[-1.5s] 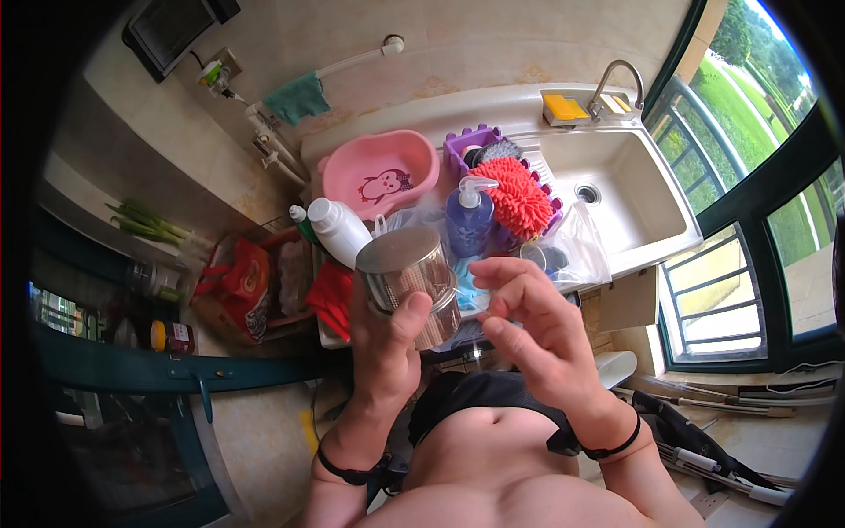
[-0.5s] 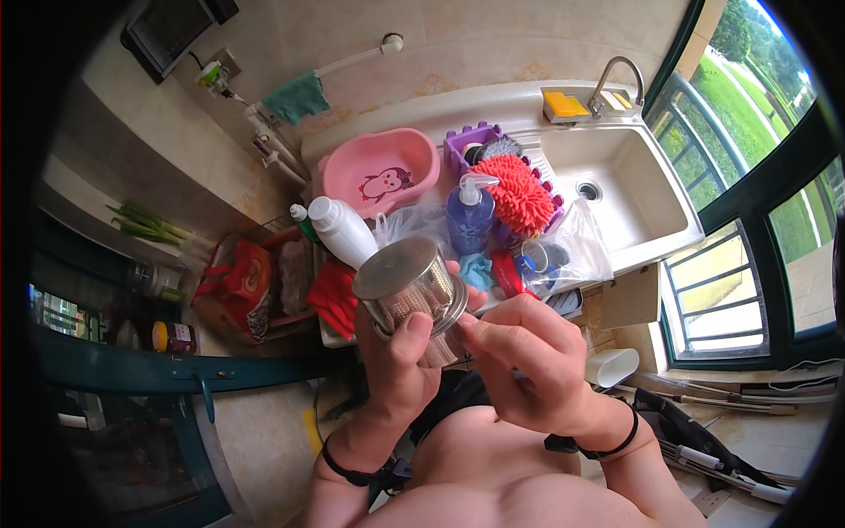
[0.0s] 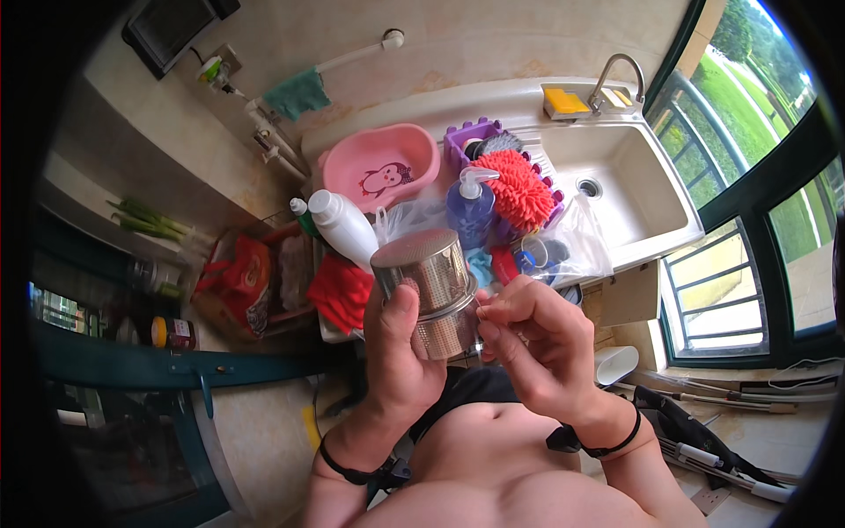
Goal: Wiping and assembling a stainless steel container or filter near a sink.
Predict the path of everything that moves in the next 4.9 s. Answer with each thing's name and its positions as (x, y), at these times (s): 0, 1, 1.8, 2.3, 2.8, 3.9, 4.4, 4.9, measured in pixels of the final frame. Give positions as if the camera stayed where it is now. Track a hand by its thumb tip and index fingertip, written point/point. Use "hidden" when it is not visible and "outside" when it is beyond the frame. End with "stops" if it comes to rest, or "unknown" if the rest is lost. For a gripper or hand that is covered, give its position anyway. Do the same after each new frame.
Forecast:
perforated stainless steel infuser: (426, 292) (429, 304) (433, 300) (427, 305) (427, 298) (427, 305) (423, 301) (447, 305)
left hand: (375, 284)/(433, 240) (418, 304)/(435, 250) (418, 314)/(435, 249) (406, 332)/(437, 254) (403, 316)/(437, 240) (400, 286)/(431, 251) (425, 308)/(423, 248) (420, 296)/(457, 244)
right hand: (483, 326)/(488, 318) (494, 323)/(490, 305) (493, 327)/(487, 311) (499, 349)/(480, 326) (495, 342)/(476, 315) (485, 325)/(473, 299) (492, 343)/(473, 309) (497, 343)/(484, 312)

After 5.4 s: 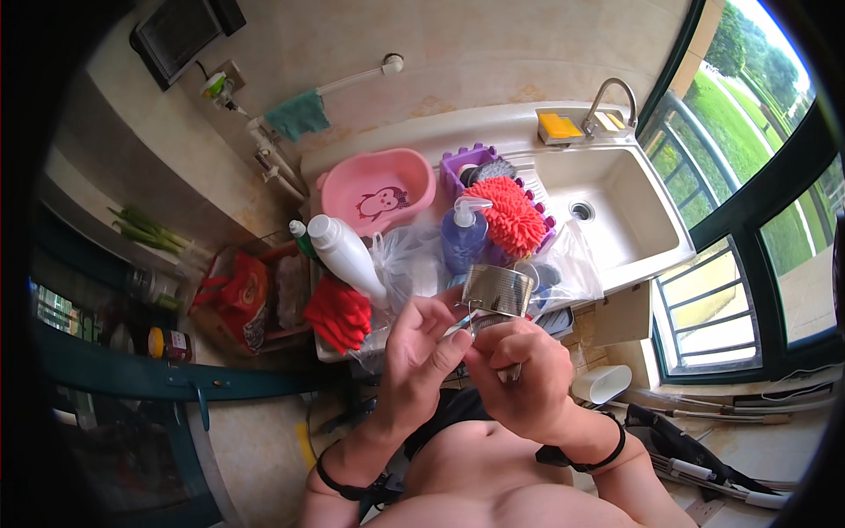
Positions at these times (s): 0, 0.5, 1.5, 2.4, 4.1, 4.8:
perforated stainless steel infuser: (491, 306) (457, 321) (408, 309) (433, 333) (426, 344) (434, 367)
light blue cloth: hidden hidden (450, 286) (455, 325) (445, 318) (444, 323)
left hand: (452, 325)/(454, 307) (426, 322)/(434, 325) (405, 326)/(403, 323) (437, 332)/(431, 328) (434, 360)/(434, 355) (436, 339)/(426, 336)
right hand: (467, 345)/(493, 347) (469, 358)/(493, 354) (470, 295)/(464, 277) (475, 338)/(458, 304) (485, 351)/(450, 323) (465, 345)/(453, 321)

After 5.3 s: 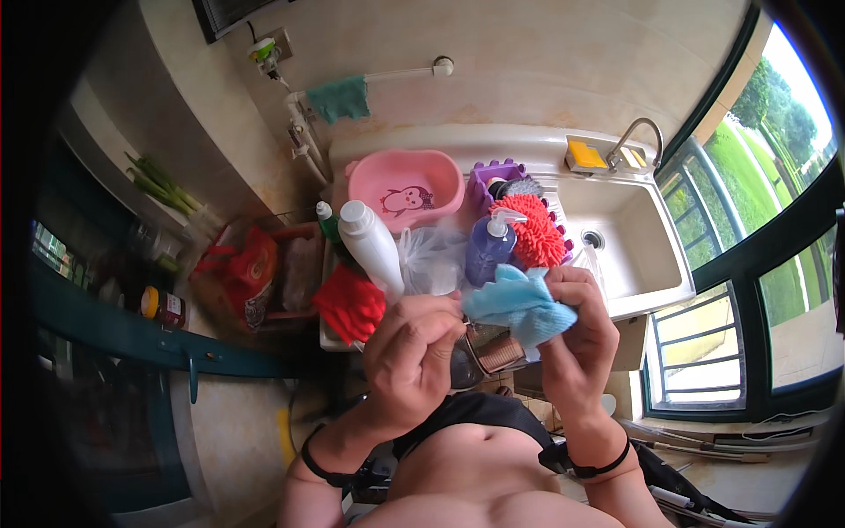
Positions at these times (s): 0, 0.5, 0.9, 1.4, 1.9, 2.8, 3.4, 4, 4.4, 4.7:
perforated stainless steel infuser: (481, 355) (466, 354) (451, 337) (445, 341) (471, 314) (464, 309) (463, 302) (464, 300) stops
light blue cloth: (520, 306) (504, 328) (496, 327) (496, 334) (508, 341) (502, 359) (510, 361) (505, 354) (498, 343) (493, 342)
left hand: (459, 317)/(454, 316) (459, 324)/(453, 322) (454, 324)/(457, 314) (448, 323)/(443, 317) (467, 339)/(466, 334) (451, 334)/(440, 330) (458, 346)/(445, 337) (456, 335)/(441, 329) (464, 327)/(446, 321) (457, 321)/(443, 312)
right hand: (529, 324)/(539, 295) (517, 346)/(514, 310) (525, 361)/(487, 328) (513, 384)/(497, 355) (522, 370)/(487, 313) (515, 394)/(493, 360) (525, 379)/(508, 356) (519, 389)/(491, 375) (501, 399)/(469, 371) (496, 392)/(462, 372)

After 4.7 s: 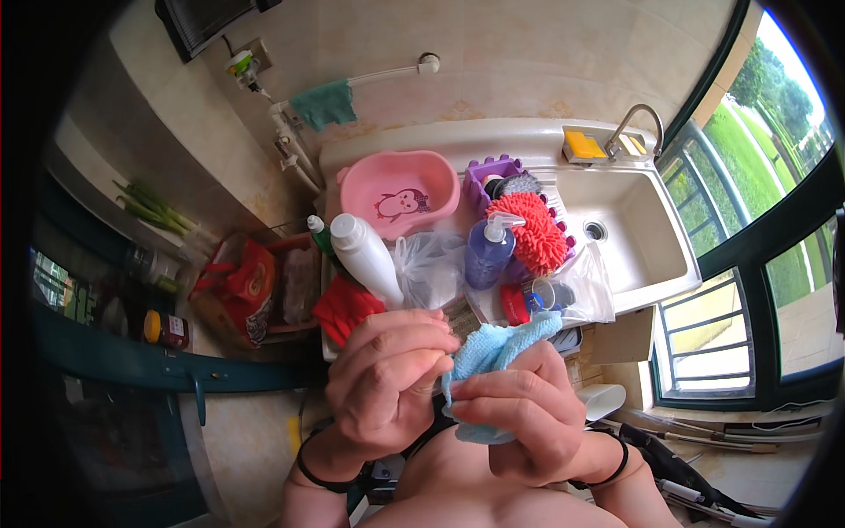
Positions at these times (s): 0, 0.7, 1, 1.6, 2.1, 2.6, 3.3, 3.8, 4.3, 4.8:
perforated stainless steel infuser: (459, 323) (474, 343) (485, 342) (500, 346) (482, 353) (442, 332) (473, 325) (469, 296) (445, 301) (446, 312)
light blue cloth: (495, 363) (552, 326) (532, 343) (557, 330) (540, 320) (492, 323) stops
left hand: (454, 349)/(438, 343) (442, 321)/(434, 316) (468, 351)/(464, 334) (483, 375)/(483, 367) (454, 361)/(474, 374) (414, 327)/(432, 327) (476, 359)/(448, 279) (477, 347)/(436, 282) (464, 348)/(408, 278) (458, 361)/(422, 274)
right hand: (499, 415)/(462, 401) (535, 391)/(549, 328) (467, 387)/(518, 278) (504, 409)/(517, 291) (499, 384)/(498, 292) (495, 310)/(505, 282) (482, 378)/(477, 322) (498, 322)/(502, 316) (477, 351)/(481, 342) (484, 351)/(488, 343)

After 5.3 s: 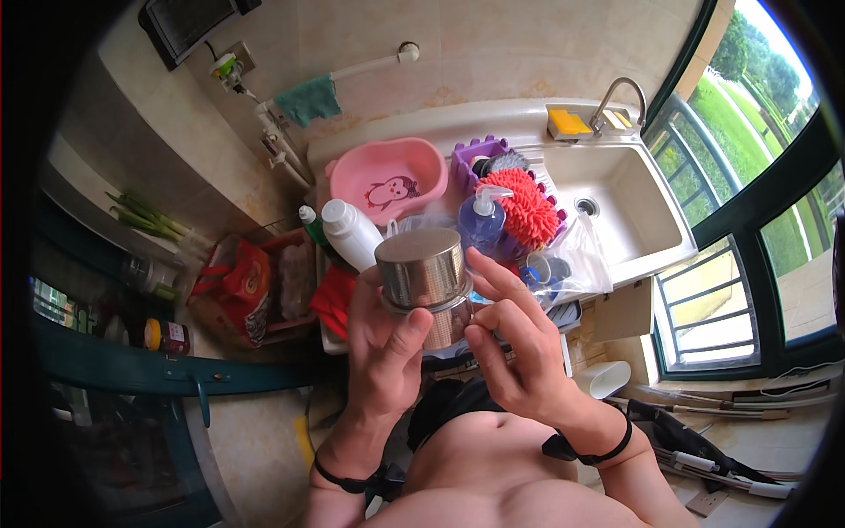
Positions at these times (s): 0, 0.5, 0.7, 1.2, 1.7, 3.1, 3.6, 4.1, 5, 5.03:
perforated stainless steel infuser: (426, 285) (433, 287) (437, 284) (436, 286) (441, 280) (443, 293) (437, 247) (447, 163) (455, 187) (455, 187)
left hand: (423, 311)/(408, 249) (425, 296)/(428, 244) (393, 278)/(432, 241) (420, 297)/(425, 246) (379, 270)/(444, 250) (371, 282)/(459, 249) (384, 221)/(455, 207) (387, 120)/(459, 129) (380, 131)/(497, 154) (382, 132)/(496, 153)
right hand: (470, 327)/(477, 323) (482, 326)/(487, 324) (487, 322)/(493, 317) (491, 321)/(500, 312) (494, 332)/(501, 313) (503, 344)/(510, 325) (502, 295)/(501, 276) (521, 222)/(535, 206) (529, 229)/(527, 212) (531, 228)/(527, 211)

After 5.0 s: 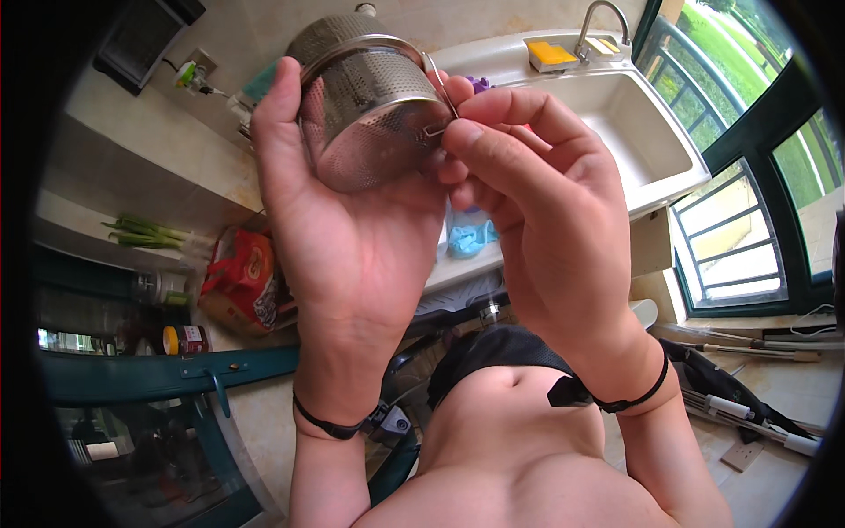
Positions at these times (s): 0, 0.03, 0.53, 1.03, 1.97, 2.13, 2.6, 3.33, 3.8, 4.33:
perforated stainless steel infuser: (366, 100) (366, 100) (370, 100) (370, 105) (352, 96) (347, 92) (350, 103) (372, 123) (368, 148) (377, 156)
left hand: (277, 70)/(418, 61) (276, 70)/(417, 60) (269, 68)/(403, 54) (269, 73)/(391, 58) (258, 88)/(378, 64) (249, 88)/(363, 54) (251, 107)/(360, 56) (299, 115)/(397, 81) (275, 159)/(402, 92) (326, 176)/(400, 100)
right hand: (461, 125)/(459, 109) (463, 123)/(460, 108) (474, 119)/(484, 117) (465, 124)/(471, 122) (445, 134)/(466, 111) (449, 134)/(462, 106) (439, 149)/(456, 120) (457, 147)/(469, 136) (492, 151)/(478, 131) (471, 150)/(468, 178)

